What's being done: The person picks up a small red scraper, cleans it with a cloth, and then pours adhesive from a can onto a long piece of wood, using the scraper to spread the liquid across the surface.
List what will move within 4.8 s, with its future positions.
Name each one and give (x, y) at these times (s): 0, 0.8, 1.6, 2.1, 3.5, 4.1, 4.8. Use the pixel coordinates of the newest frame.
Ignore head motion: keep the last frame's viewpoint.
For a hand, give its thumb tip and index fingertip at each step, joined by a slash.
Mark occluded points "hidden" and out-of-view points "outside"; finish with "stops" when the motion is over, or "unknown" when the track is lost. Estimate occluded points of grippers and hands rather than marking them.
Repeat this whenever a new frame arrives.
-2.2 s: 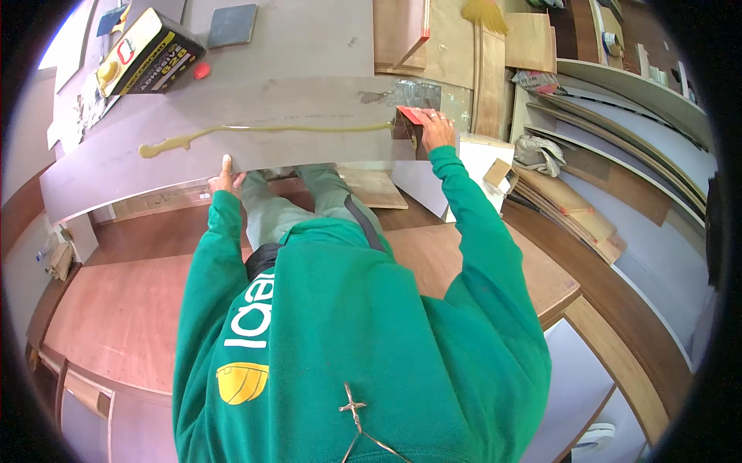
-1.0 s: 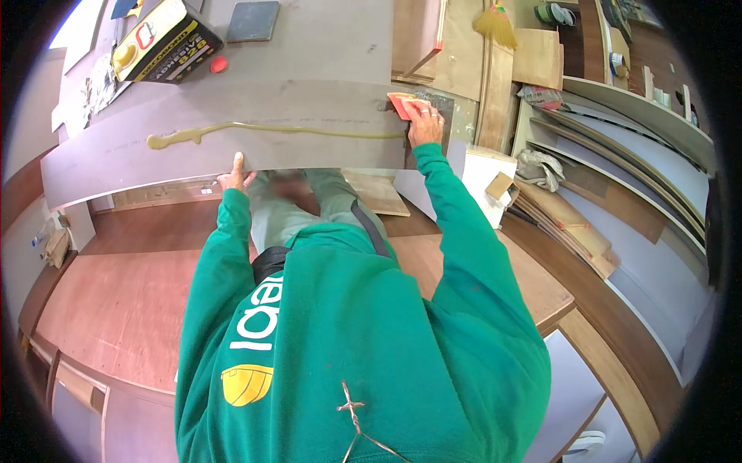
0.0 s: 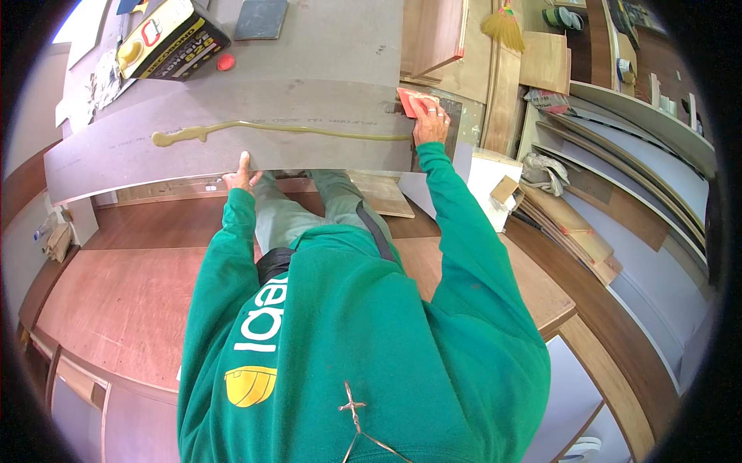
small red scraper: (410, 102) (410, 109) (401, 99) (405, 101) (379, 98) (382, 96) (387, 98)
right hand: (422, 114)/(413, 99) (419, 121)/(410, 106) (405, 116)/(405, 100) (422, 108)/(411, 96) (390, 113)/(381, 97) (394, 108)/(385, 93) (400, 111)/(390, 97)

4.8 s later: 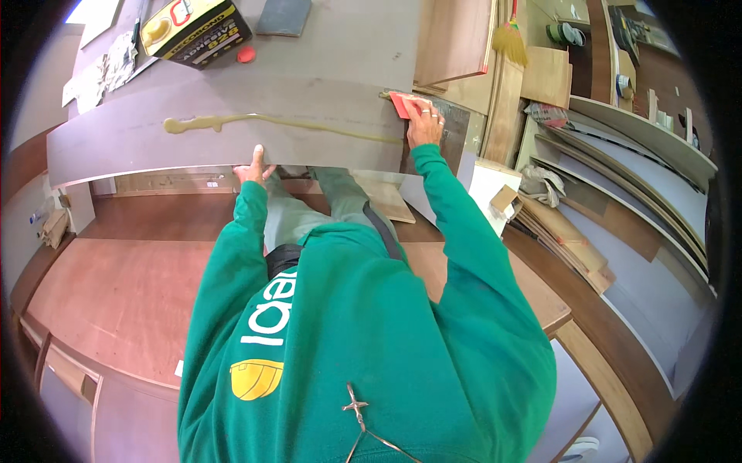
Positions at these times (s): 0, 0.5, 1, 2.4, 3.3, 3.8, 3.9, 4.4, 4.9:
small red scraper: (402, 104) (401, 107) (405, 107) (381, 98) (395, 188) (366, 101) (363, 105) (364, 97) (362, 104)
left hand: (262, 148)/(248, 156) (261, 149)/(248, 156) (262, 148)/(247, 156) (263, 147)/(246, 155) (265, 148)/(246, 154) (264, 151)/(250, 154) (265, 151)/(250, 155) (260, 153)/(261, 164) (262, 155)/(261, 169)
right hand: (414, 117)/(406, 103) (413, 120)/(406, 105) (414, 121)/(407, 105) (399, 110)/(386, 94) (412, 195)/(400, 181) (376, 118)/(368, 98) (374, 122)/(366, 103) (374, 112)/(367, 94) (374, 118)/(364, 100)

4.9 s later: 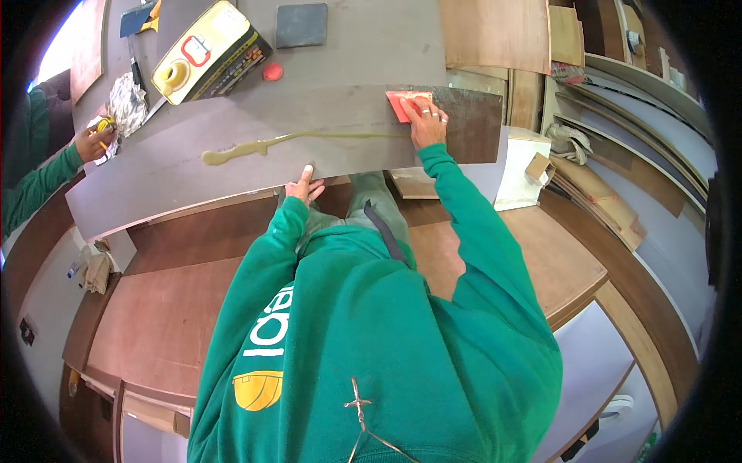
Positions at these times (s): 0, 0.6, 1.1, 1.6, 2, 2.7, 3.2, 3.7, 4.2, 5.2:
small red scraper: (403, 104) (408, 102) (411, 98) (403, 99) (404, 99) (422, 180) (385, 101) stops
right hand: (417, 117)/(405, 101) (425, 115)/(413, 99) (420, 113)/(414, 96) (415, 115)/(408, 97) (422, 110)/(408, 97) (436, 188)/(424, 175) (399, 113)/(389, 98) stops

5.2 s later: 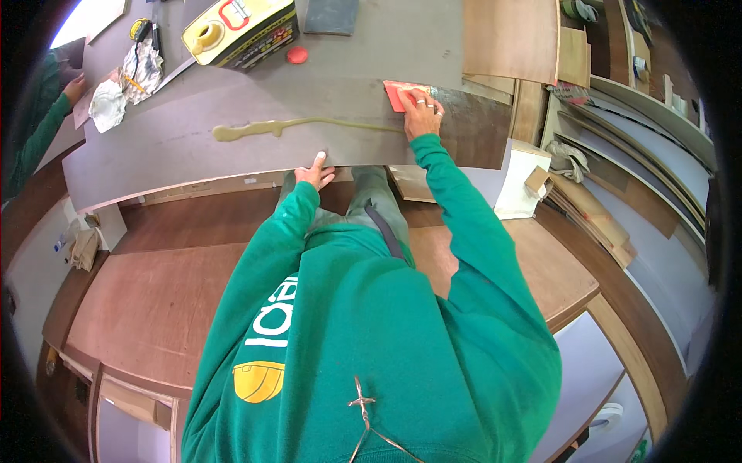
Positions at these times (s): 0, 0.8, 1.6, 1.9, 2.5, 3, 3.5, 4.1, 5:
small red scraper: (399, 94) (400, 100) (411, 144) (414, 179) (378, 92) (379, 92) (378, 91) (378, 92) (392, 161)
left hand: (322, 153)/(318, 163) (324, 154)/(312, 166) (324, 152)/(318, 163) (324, 151)/(320, 162) (325, 152)/(319, 165) (327, 153)/(314, 167) (327, 153)/(315, 164) (327, 151)/(318, 166) (300, 173)/(296, 175)
right hand: (412, 109)/(402, 93) (413, 113)/(403, 98) (426, 156)/(412, 141) (428, 189)/(417, 175) (390, 106)/(382, 89) (393, 105)/(384, 88) (391, 104)/(380, 87) (393, 104)/(381, 88) (408, 176)/(396, 157)

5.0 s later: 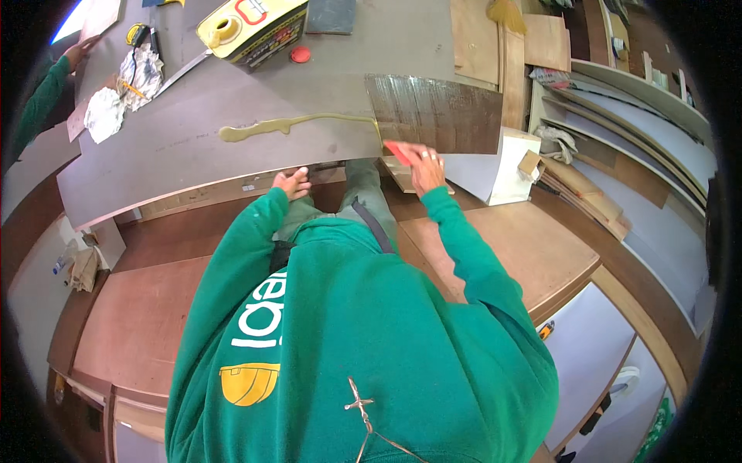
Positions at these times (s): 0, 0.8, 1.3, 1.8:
small red scraper: (398, 152) (361, 88) stops
left hand: (306, 170)/(301, 174) (253, 174)/(244, 177) stops
right hand: (414, 165)/(402, 147) (377, 100)/(366, 83) stops

